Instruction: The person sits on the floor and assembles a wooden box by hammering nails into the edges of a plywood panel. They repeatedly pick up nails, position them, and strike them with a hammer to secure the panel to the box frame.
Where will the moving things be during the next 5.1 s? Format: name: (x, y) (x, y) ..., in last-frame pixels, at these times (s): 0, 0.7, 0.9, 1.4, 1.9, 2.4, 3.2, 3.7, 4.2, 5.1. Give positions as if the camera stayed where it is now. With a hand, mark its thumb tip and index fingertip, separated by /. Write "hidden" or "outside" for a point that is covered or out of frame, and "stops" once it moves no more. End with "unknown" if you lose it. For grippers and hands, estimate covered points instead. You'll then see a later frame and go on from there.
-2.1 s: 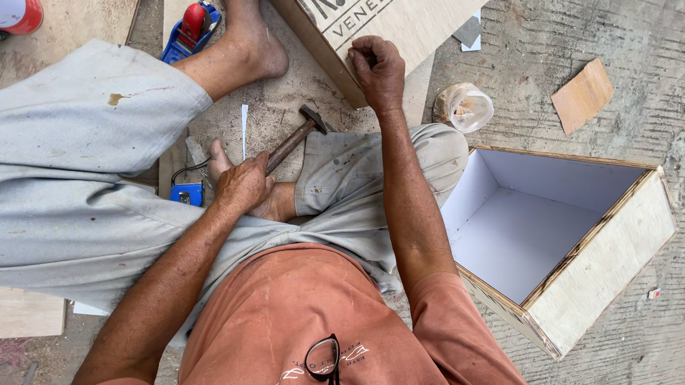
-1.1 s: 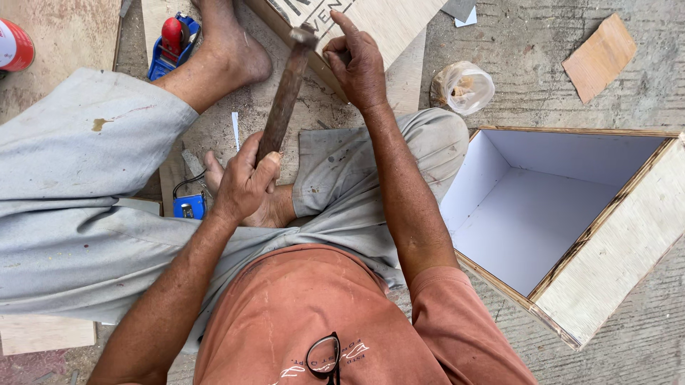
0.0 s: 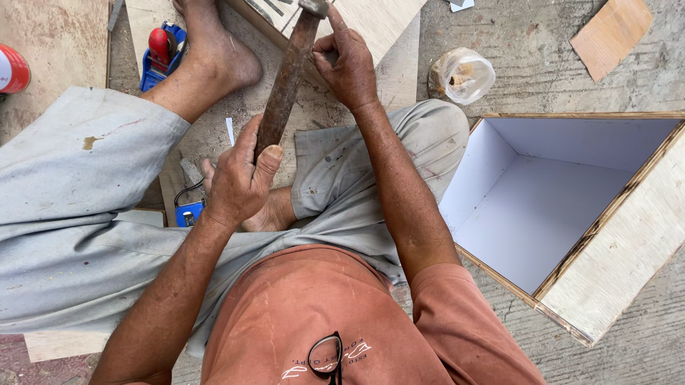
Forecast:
wooden-handled hammer: (287, 79) (289, 68) (271, 56) (255, 47) (231, 85) (285, 95) (270, 138) (271, 136) (275, 135) (278, 133)
left hand: (279, 145)/(267, 112) (276, 136)/(265, 103) (254, 141)/(251, 112) (246, 147)/(242, 115) (253, 153)/(242, 120) (271, 144)/(262, 124) (273, 176)/(264, 177) (275, 175)/(263, 173) (280, 174)/(267, 163) (281, 171)/(266, 158)
right hand: (313, 49)/outside (356, 36)/outside (354, 33)/outside (349, 34)/outside (349, 33)/outside (349, 32)/outside (462, 71)/(462, 66) (444, 84)/(440, 78) (461, 74)/(463, 67) (486, 42)/(505, 24)

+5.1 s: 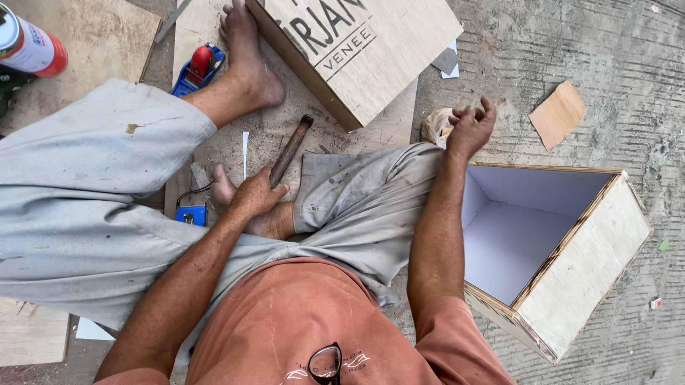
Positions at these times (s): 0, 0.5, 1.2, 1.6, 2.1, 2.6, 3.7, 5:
wooden-handled hammer: (289, 153) (286, 156) (289, 152) (290, 151) (290, 151) (290, 150) (305, 76) (307, 34)
small nail: (454, 115) (404, 126) (322, 64) (324, 64) (328, 60) (320, 59) (321, 61) hidden
left hand: (287, 187)/(273, 175) (284, 193)/(271, 185) (286, 188)/(272, 180) (287, 188)/(272, 177) (287, 188)/(273, 178) (287, 188)/(273, 177) (292, 128)/(288, 119) (283, 108)/(274, 73)
right hand: (473, 103)/(488, 92) (408, 118)/(417, 105) (320, 58)/(317, 48) (324, 59)/(324, 55) (328, 55)/(321, 27) (317, 51)/(320, 18) (316, 57)/(327, 19) (347, 57)/(360, 12)

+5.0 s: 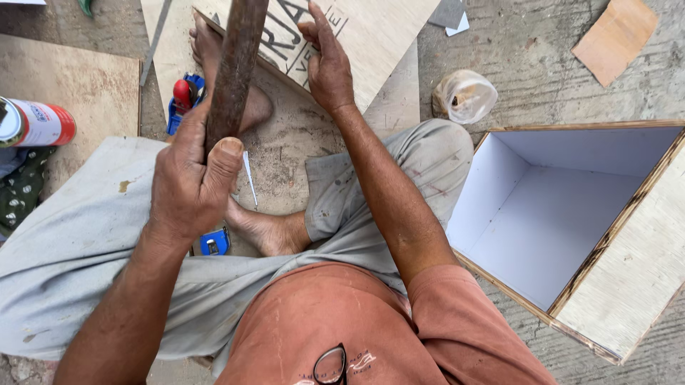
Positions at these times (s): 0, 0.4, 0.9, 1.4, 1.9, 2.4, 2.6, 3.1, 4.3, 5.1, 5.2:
wooden-handled hammer: (238, 59) (230, 64) (225, 87) (233, 114) (237, 109) (252, 103) (160, 165) (260, 104) (278, 172) stops
left hand: (232, 150)/(219, 111) (224, 158)/(220, 130) (243, 169)/(239, 145) (247, 184)/(237, 156) (246, 159)/(231, 139) (247, 150)/(237, 149) (238, 168)/(232, 155) (251, 153)/(246, 159) (291, 207)/(282, 209) stops
right hand: (319, 50)/outside (316, 50)/outside (318, 52)/(308, 2) (317, 49)/outside (317, 49)/(308, 1) (317, 50)/(309, 4) (315, 47)/(308, 2) (312, 40)/outside (450, 107)/(446, 100) (456, 100)/(454, 91) (464, 93)/(461, 84)

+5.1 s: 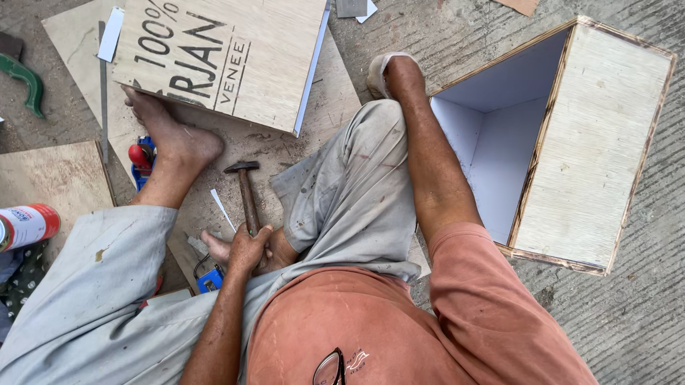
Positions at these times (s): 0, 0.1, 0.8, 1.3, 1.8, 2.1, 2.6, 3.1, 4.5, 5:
wooden-handled hammer: (247, 197) (248, 197) (248, 197) (250, 194) (250, 194) (249, 192) (249, 188) (252, 186) (229, 189) (157, 117)
small nail: hidden hidden (410, 67) (349, 120) (329, 140) (305, 137) (207, 92) (159, 84) (169, 82) (171, 82)
left hand: (269, 226)/(262, 231) (269, 226)/(262, 232) (271, 226)/(264, 228) (271, 223)/(258, 222) (273, 224)/(258, 223) (273, 222)/(261, 222) (274, 219)/(257, 217) (273, 218)/(258, 215) (250, 221)/(239, 218) (184, 166)/(176, 150)
right hand: (382, 74)/(378, 67) (385, 65)/(379, 58) (408, 56)/(414, 44) (353, 95)/(345, 89) (328, 138)/(323, 117) (309, 138)/(303, 124) (203, 83)/(183, 58) (152, 76)/(118, 39) (166, 76)/(133, 43) (169, 83)/(131, 37)

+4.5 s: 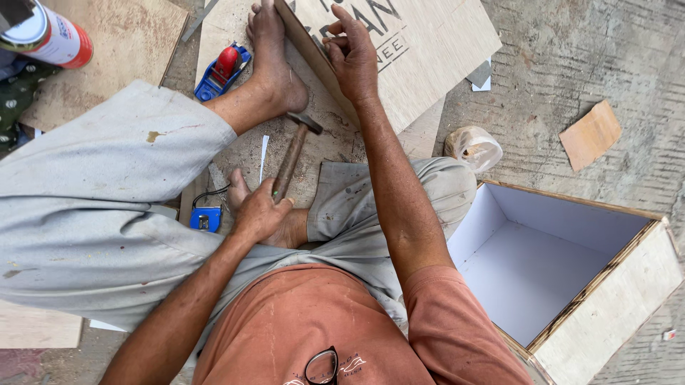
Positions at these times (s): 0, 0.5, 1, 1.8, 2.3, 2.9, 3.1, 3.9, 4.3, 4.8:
wooden-handled hammer: (290, 158) (306, 70) (307, 73) (303, 61) (297, 58) (254, 9) (299, 71) (298, 57) (289, 55) (287, 73)
left hand: (292, 199)/(279, 189) (301, 129)/(292, 105) (298, 122)/(289, 98) (296, 109)/(289, 89) (282, 101)/(281, 85) (257, 85)/(256, 54) (286, 107)/(280, 86) (280, 105)/(270, 84) (280, 111)/(270, 91) (273, 120)/(260, 119)
right hand: (324, 34)/outside (320, 41)/outside (320, 40)/outside (354, 41)/outside stops

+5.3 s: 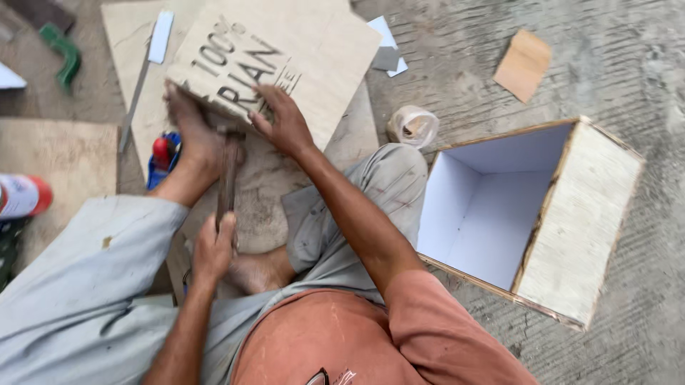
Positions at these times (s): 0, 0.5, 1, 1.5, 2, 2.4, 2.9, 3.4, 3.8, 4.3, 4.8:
wooden-handled hammer: (228, 176) (256, 202) (255, 203) (254, 202) (256, 201) (255, 199) (255, 200) (254, 206) (256, 201) (254, 196) (257, 194)
small nail: hidden hidden hidden hidden hidden hidden hidden (428, 121) (323, 122) (206, 87) (194, 79)
left hand: (232, 213)/(229, 221) (270, 234)/(264, 242) (272, 232)/(266, 238) (272, 234)/(265, 239) (274, 230)/(265, 234) (275, 228)/(265, 230) (274, 231)/(263, 234) (274, 238)/(267, 243) (276, 229)/(265, 230) stops
right hand: (251, 110)/(253, 81) (410, 118)/(408, 114) (401, 120)/(394, 115) (391, 112)/(400, 114) (387, 120)/(393, 116) (390, 125)/(391, 122) (410, 112)/(411, 101) (428, 112)/(441, 99) (325, 117)/(329, 99) (199, 77)/(185, 53) (187, 70)/(174, 48)

